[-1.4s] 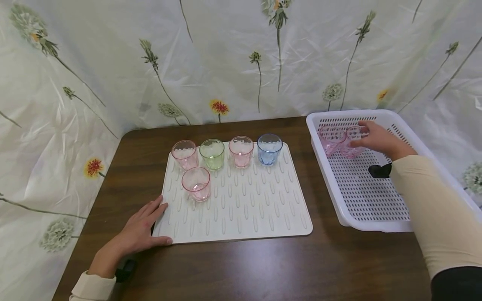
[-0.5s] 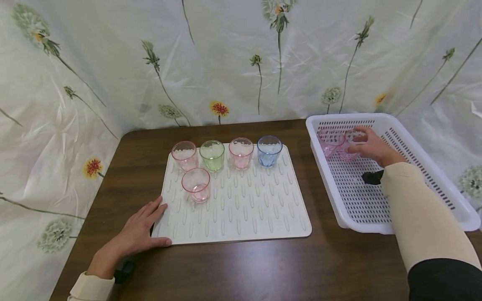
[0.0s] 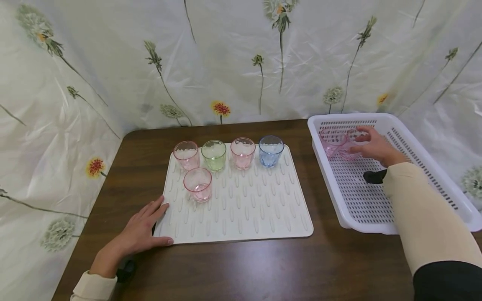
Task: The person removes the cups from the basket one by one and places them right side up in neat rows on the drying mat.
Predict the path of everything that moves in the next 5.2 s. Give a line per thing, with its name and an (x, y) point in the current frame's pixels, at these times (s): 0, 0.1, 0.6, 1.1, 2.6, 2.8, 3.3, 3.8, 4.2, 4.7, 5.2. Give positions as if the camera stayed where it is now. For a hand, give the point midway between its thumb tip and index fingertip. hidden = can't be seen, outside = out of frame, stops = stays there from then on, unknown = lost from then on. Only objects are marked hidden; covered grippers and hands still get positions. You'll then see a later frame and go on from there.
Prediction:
pink translucent cup: (352, 145) (352, 145) (364, 131) (367, 114) (249, 128) (240, 143) (233, 165) (229, 176) stops
right hand: (357, 138) (358, 138) (373, 127) (372, 106) (257, 129) (248, 141) (241, 163) (238, 173) (238, 175) stops

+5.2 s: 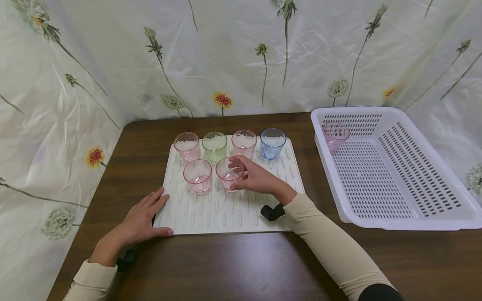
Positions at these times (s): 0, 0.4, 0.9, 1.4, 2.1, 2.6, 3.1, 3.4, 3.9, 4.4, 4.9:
right hand: (239, 172) (244, 170) (272, 167) (307, 151) (344, 129) (349, 119) (338, 128) (338, 129) (337, 132) (338, 133) (339, 128)

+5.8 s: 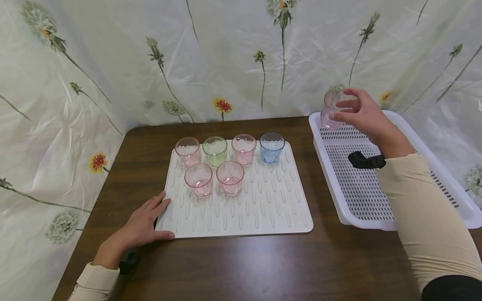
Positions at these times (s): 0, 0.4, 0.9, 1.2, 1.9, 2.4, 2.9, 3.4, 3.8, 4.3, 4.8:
pink translucent cup: (334, 110) (311, 105) (293, 110) (275, 118) (261, 146) (262, 160) (259, 171) (260, 175) stops
right hand: (342, 101) (318, 98) (301, 104) (284, 111) (267, 143) (268, 158) (266, 165) (267, 170) stops

